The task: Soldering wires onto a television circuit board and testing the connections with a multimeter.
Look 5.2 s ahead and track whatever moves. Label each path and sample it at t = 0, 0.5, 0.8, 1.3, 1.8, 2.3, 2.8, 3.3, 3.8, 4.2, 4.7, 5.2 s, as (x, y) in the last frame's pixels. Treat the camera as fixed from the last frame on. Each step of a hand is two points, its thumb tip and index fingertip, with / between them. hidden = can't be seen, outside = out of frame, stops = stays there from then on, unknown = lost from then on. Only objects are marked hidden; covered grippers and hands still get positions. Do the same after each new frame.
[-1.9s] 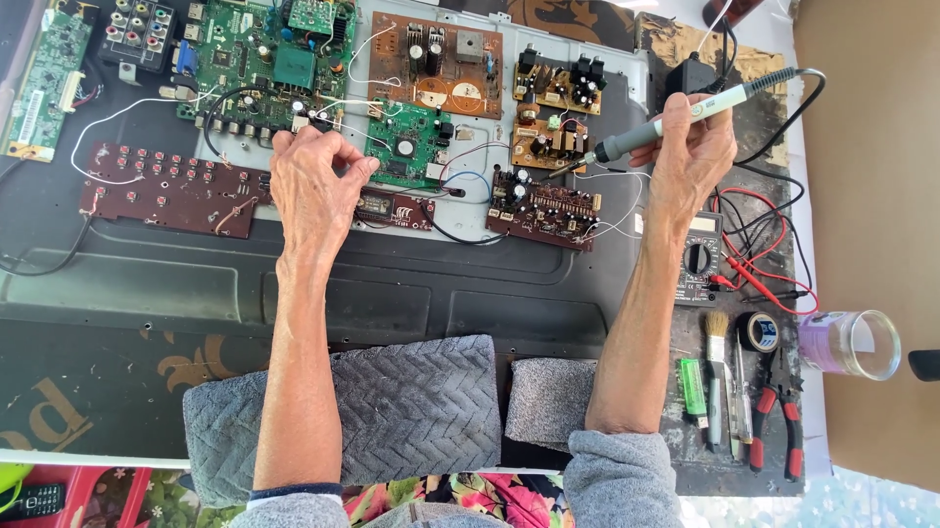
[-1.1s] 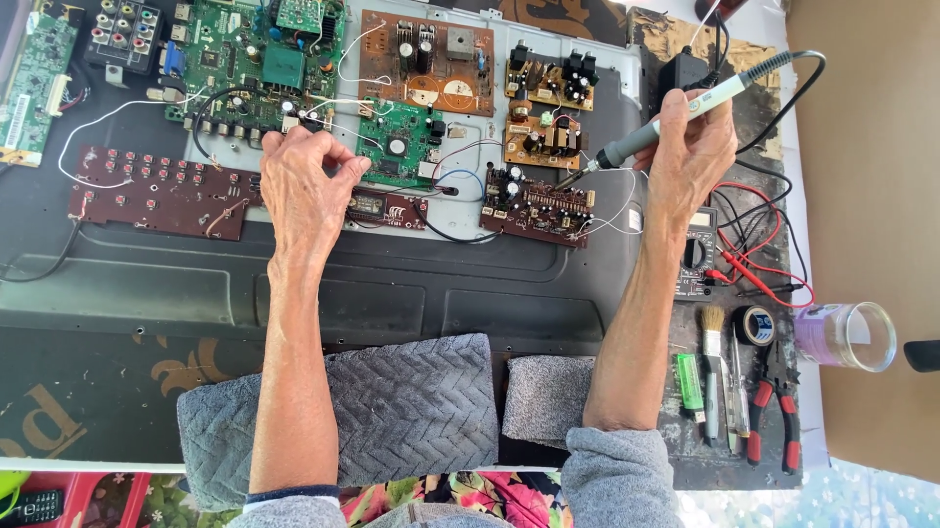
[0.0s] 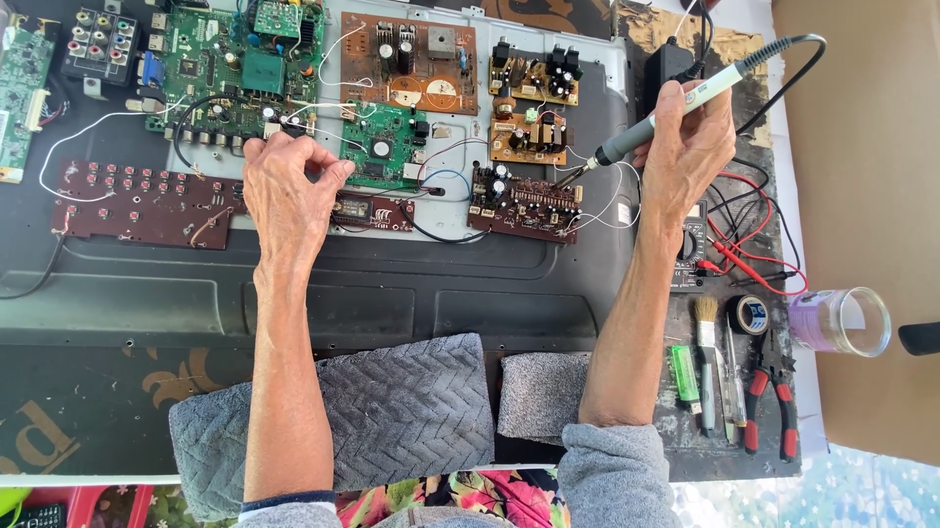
grey and white soldering iron: (654, 125) (656, 123) (657, 122) (662, 125) (684, 125) (679, 125) (674, 125) (689, 128) (671, 128) stops
right hand: (679, 85)/(674, 105) (682, 86)/(677, 105) (681, 86)/(674, 103) (688, 85)/(683, 104) (717, 89)/(707, 100) (711, 88)/(702, 103) (706, 86)/(695, 101) (723, 93)/(713, 106) (698, 84)/(692, 104) (699, 88)/(691, 105) (690, 87)/(684, 105) (689, 87)/(685, 101)

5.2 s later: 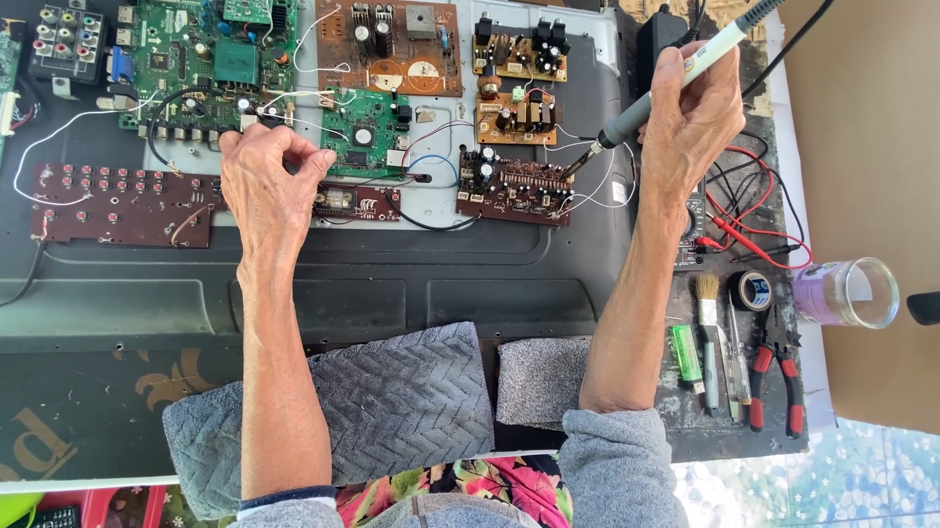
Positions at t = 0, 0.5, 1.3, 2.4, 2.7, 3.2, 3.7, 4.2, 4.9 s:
grey and white soldering iron: (654, 101) (644, 99) (650, 101) (637, 104) (631, 103) (634, 106) (637, 104) (675, 75) (661, 74)
right hand: (677, 53)/(673, 69) (668, 52)/(663, 72) (681, 55)/(670, 68) (662, 53)/(654, 71) (653, 54)/(647, 72) (654, 58)/(651, 75) (661, 53)/(655, 70) (698, 46)/(680, 61) (671, 56)/(665, 54)

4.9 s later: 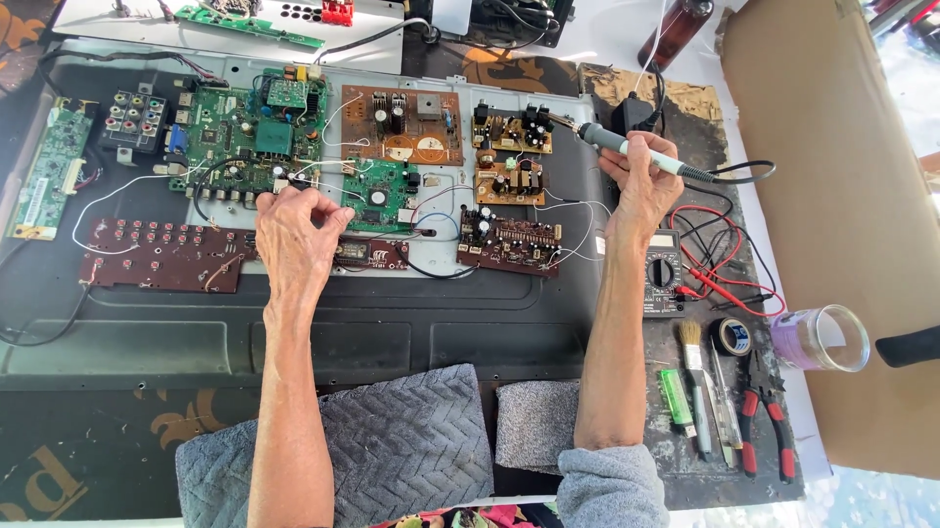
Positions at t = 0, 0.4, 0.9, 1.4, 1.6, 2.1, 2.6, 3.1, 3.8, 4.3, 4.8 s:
grey and white soldering iron: (630, 148) (640, 149) (640, 154) (640, 153) (640, 153) (640, 153) (640, 153) (638, 153) (636, 151) (622, 148) (604, 149)
right hand: (637, 135)/(632, 133) (650, 135)/(642, 136) (653, 136)/(642, 141) (651, 136)/(643, 141) (652, 136)/(642, 141) (651, 136)/(641, 141) (649, 136)/(640, 142) (648, 137)/(639, 143) (648, 139)/(637, 143) (634, 131)/(619, 139) (614, 131)/(601, 139)

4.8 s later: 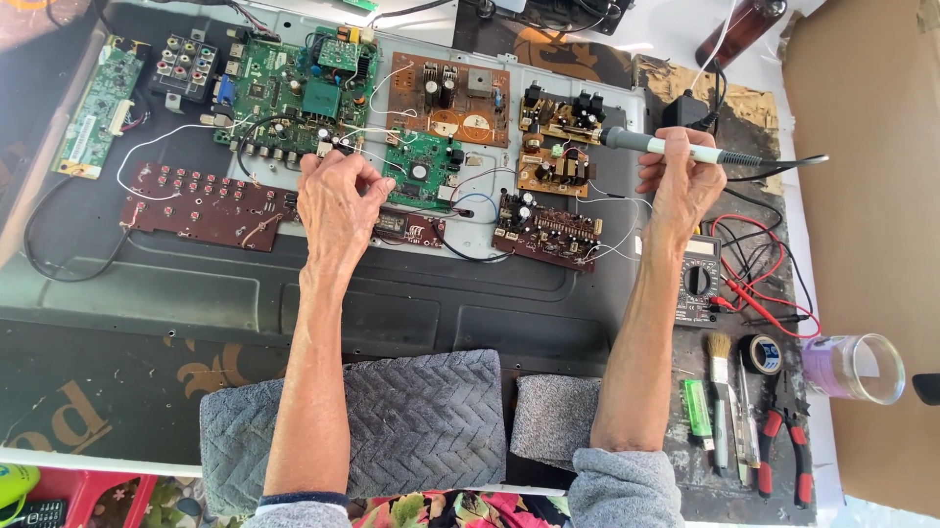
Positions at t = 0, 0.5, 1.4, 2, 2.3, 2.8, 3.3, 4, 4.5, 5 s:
grey and white soldering iron: (662, 145) (651, 141) (654, 140) (659, 139) (671, 140) (661, 140) (642, 140) (605, 129) (549, 100) (477, 95)
right hand: (677, 127)/(661, 134) (670, 123)/(651, 128) (673, 124)/(654, 126) (681, 124)/(662, 125) (695, 125)/(674, 127) (676, 122)/(657, 128) (661, 119)/(639, 129) (614, 115)/(606, 118) (568, 86)/(554, 86) (504, 91)/(481, 82)

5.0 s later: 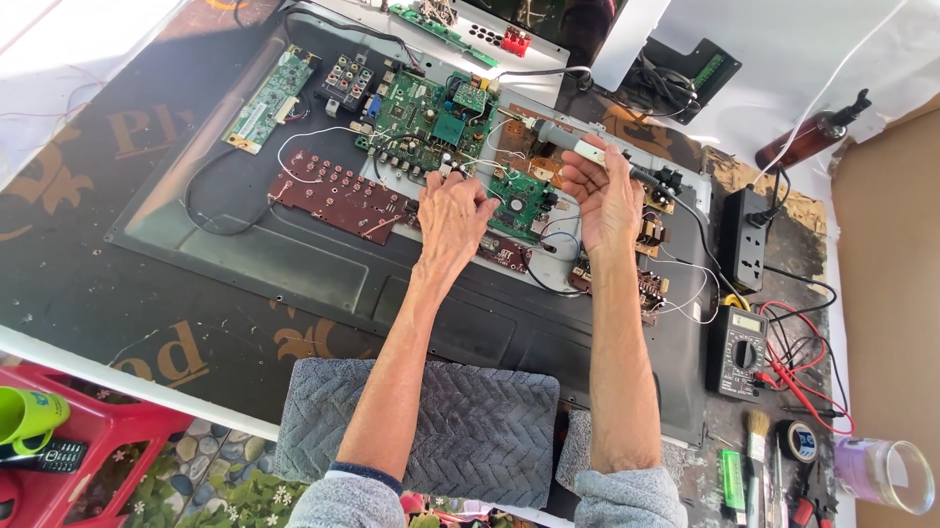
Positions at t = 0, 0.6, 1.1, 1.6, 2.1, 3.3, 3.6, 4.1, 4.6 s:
grey and white soldering iron: (585, 148) (571, 139) (559, 140) (559, 141) (558, 140) (788, 205) outside (832, 248) (778, 263)
right hand: (611, 149)/(589, 138) (597, 141)/(577, 129) (583, 144)/(568, 130) (583, 145)/(568, 131) (583, 144)/(567, 130) (838, 196)/(795, 196) outside (871, 248)/(836, 247) (797, 272)/(787, 270)

